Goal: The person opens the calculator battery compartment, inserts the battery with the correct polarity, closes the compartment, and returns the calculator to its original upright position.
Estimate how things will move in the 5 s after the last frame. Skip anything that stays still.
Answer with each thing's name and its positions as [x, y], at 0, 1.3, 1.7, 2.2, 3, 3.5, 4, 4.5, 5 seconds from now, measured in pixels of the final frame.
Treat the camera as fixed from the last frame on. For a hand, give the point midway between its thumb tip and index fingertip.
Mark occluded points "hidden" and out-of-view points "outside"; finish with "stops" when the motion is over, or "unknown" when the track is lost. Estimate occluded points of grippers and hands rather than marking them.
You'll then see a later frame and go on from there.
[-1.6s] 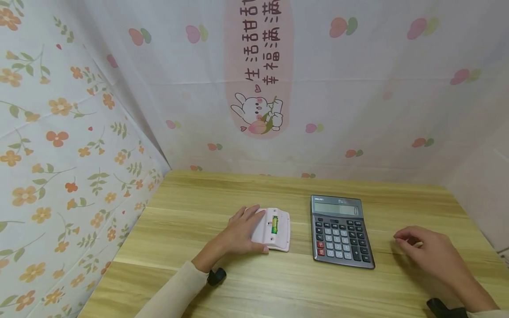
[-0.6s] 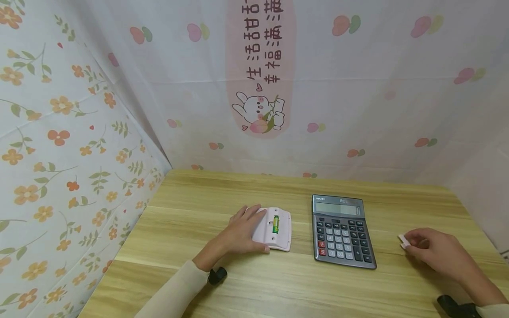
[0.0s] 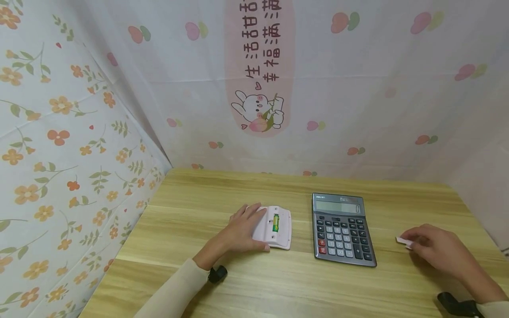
small pale pink battery cover: [405, 242] [406, 242] [406, 241] [401, 236] [400, 242] [398, 244] [399, 242] [392, 236] [369, 228]
right hand: [411, 241] [415, 247] [415, 248] [414, 244] [399, 240] [398, 246] [400, 244] [392, 238] [370, 229]

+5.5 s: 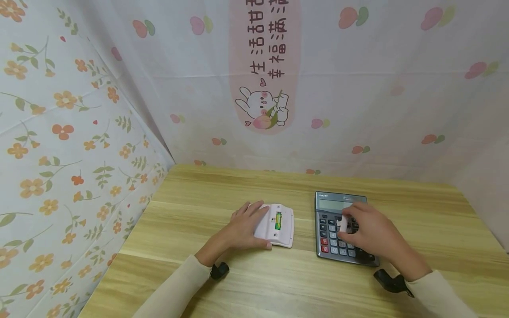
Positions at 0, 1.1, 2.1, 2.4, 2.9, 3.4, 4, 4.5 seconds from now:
small pale pink battery cover: [343, 224] [296, 223] [277, 219] stops
right hand: [343, 228] [296, 225] [278, 220] [278, 220] [278, 221] stops

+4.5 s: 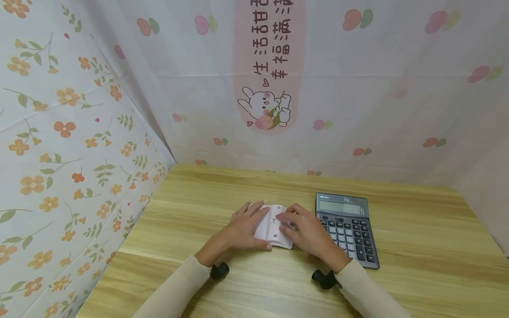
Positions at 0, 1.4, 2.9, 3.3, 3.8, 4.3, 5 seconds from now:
pale pink calculator: [269, 226] [270, 225] [274, 215] [272, 207] [270, 210] [272, 214] [276, 218]
left hand: [273, 227] [267, 232] [267, 221] [262, 216] [261, 212] [262, 214] [262, 223]
right hand: [282, 224] [288, 215] [293, 205] [294, 198] [294, 194] [299, 192] [299, 194]

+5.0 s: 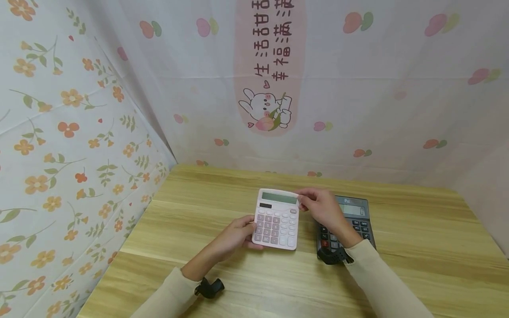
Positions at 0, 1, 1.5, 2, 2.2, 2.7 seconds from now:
right hand: [300, 195] [301, 201] [300, 202] [300, 202] [299, 203] [297, 208]

